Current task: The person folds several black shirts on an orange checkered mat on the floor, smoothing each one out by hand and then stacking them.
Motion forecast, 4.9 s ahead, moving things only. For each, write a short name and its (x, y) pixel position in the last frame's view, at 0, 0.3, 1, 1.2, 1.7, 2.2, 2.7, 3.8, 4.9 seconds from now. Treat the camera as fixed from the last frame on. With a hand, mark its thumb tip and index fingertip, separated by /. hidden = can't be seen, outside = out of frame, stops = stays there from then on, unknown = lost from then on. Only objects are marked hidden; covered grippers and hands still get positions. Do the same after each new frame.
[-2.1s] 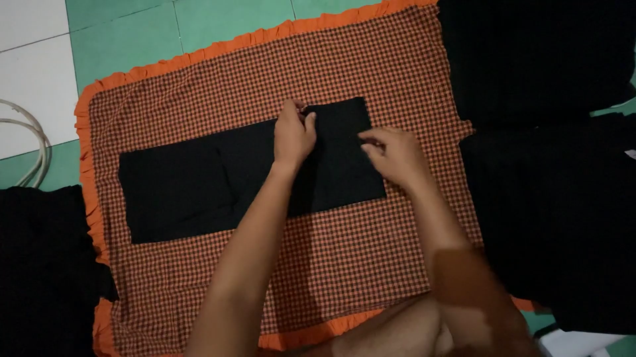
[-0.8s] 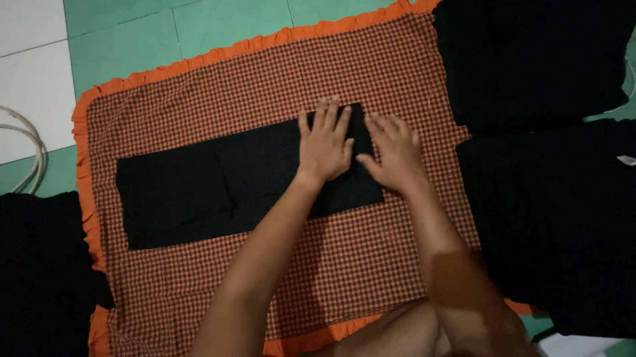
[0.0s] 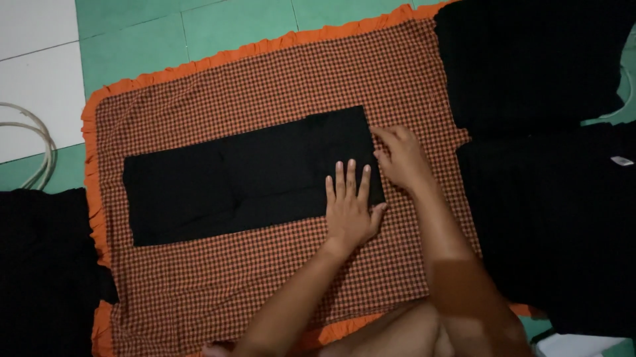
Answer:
black shirt: (250, 177) (250, 177) (254, 178) (253, 177) (252, 179) (242, 182) (224, 187) (180, 201) (144, 205)
left hand: (387, 205)/(367, 167) (388, 208)/(366, 167) (387, 204)/(366, 166) (384, 204)/(372, 167) (387, 206)/(381, 181) (382, 205)/(341, 165) (335, 189)/(326, 194) (159, 233)/(160, 224) (176, 193)/(143, 160)
right hand: (377, 152)/(372, 128) (369, 155)/(355, 136) (356, 114)/(365, 110) (349, 108)/(343, 99) (359, 121)/(344, 107) (333, 131)/(339, 107) (310, 134)/(305, 115) (136, 167)/(138, 156) (220, 218)/(201, 157)

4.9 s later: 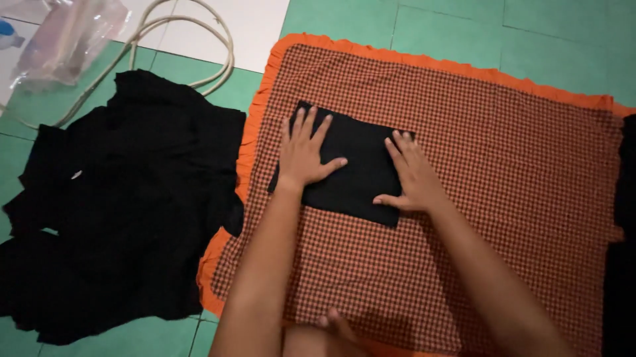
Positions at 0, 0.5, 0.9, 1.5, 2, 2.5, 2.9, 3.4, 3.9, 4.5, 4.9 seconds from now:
left hand: (347, 162)/(329, 118) (348, 167)/(336, 126) (348, 177)/(333, 130) (347, 149)/(329, 114) (356, 177)/(344, 132) (342, 167)/(323, 125) (338, 170)/(317, 128) (349, 194)/(319, 156) (335, 189)/(294, 162) (281, 166)/(290, 156) (267, 159)/(285, 159)
right hand: (373, 204)/(386, 141) (347, 212)/(363, 151) (342, 215)/(359, 150) (342, 215)/(358, 151) (376, 180)/(384, 133) (354, 205)/(369, 144) (356, 211)/(373, 147) (354, 221)/(350, 177) (298, 146)/(290, 116) (299, 206)/(294, 185) (284, 194)/(289, 194)

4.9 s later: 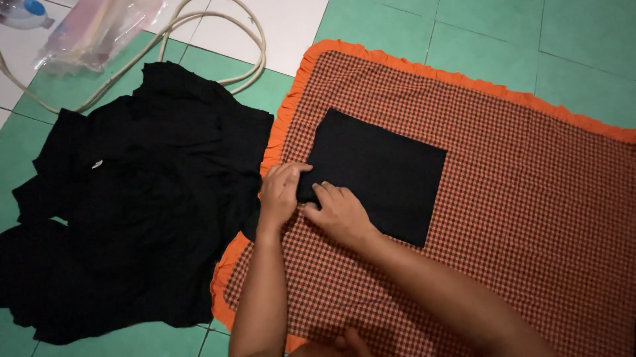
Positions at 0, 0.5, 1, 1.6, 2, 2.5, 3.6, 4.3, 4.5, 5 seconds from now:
black shirt: (372, 177) (373, 174) (375, 176) (388, 151) (516, 199) (548, 299) (513, 263) stops
left hand: (295, 166)/(313, 168) (283, 165)/(310, 165) (295, 180)/(301, 150) (324, 137)/(338, 123) (442, 168)/(446, 156) (551, 207)/(507, 209) (491, 259)/(476, 218) (488, 262)/(470, 221) stops
right hand: (308, 204)/(312, 205) (317, 190)/(318, 187) (321, 186)/(321, 187) (382, 173)/(377, 176) (577, 199)/outside (616, 239)/(617, 221) (493, 265)/(521, 229) (489, 268)/(522, 235) (479, 283)/(509, 252) (483, 274)/(504, 247)

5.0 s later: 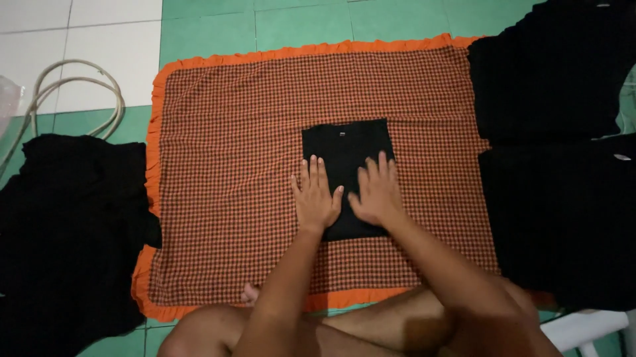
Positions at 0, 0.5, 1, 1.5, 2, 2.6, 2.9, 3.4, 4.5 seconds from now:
black shirt: (348, 178) (348, 178) (348, 178) (348, 178) (348, 178) (348, 178) (348, 178) (353, 178) (381, 155)
left hand: (342, 187)/(321, 161) (343, 188)/(322, 162) (342, 188)/(322, 162) (347, 201)/(326, 173) (349, 208)/(327, 176) (354, 255)/(331, 218) (345, 226)/(332, 217) (318, 139)/(298, 133) (328, 142)/(318, 127)
right hand: (349, 197)/(361, 169) (355, 160)/(377, 125) (348, 222)/(359, 173) (347, 221)/(357, 171) (346, 220)/(357, 172) (353, 232)/(365, 191) (355, 233)/(365, 189) (370, 144)/(395, 125) (452, 141)/(479, 116)

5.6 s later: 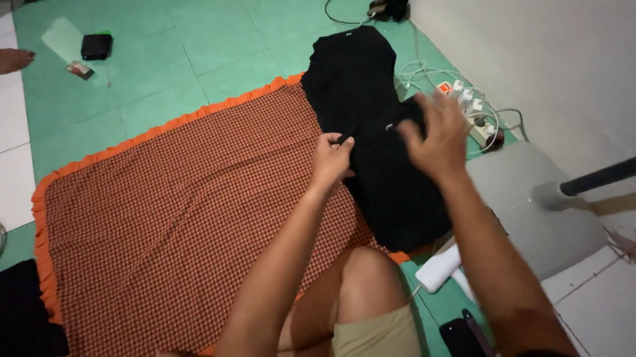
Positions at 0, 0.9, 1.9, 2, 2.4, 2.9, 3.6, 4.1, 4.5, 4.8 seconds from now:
black shirt: (22, 312) (22, 312) (22, 312) (22, 312) (22, 312) (22, 312) outside outside outside outside
left hand: (353, 138)/(342, 137) (242, 258)/(238, 241) outside outside outside outside outside outside outside outside
right hand: (400, 125)/(418, 94) (360, 142)/(381, 114) outside outside outside outside (42, 356)/(13, 355) outside outside (44, 324)/(40, 322)

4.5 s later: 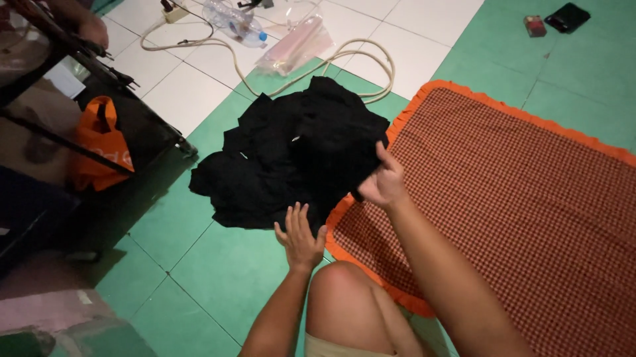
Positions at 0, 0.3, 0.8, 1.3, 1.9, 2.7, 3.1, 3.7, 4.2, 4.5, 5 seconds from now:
black shirt: (338, 159) (372, 206) (390, 219) (464, 193) (533, 275) (538, 275) (520, 273) (509, 272) (515, 276) (517, 272) (525, 275)
left hand: (324, 226)/(306, 207) (326, 226)/(304, 206) (343, 211)/(357, 186) (433, 160)/(442, 147) (500, 245)/(514, 210) (398, 251)/(392, 212) (474, 261)/(455, 231) (472, 246)/(458, 220) (477, 249)/(474, 240) (484, 259)/(477, 250) (488, 214)/(476, 212)
right hand: (373, 145)/(353, 134) (402, 187)/(394, 179) (403, 242)/(412, 200) (536, 217)/(546, 197) (618, 289)/(635, 263) (457, 295)/(455, 266) (563, 269)/(581, 253) (563, 263)/(567, 248) (564, 278)/(574, 270) (593, 267)/(598, 255) (606, 266)/(624, 259)

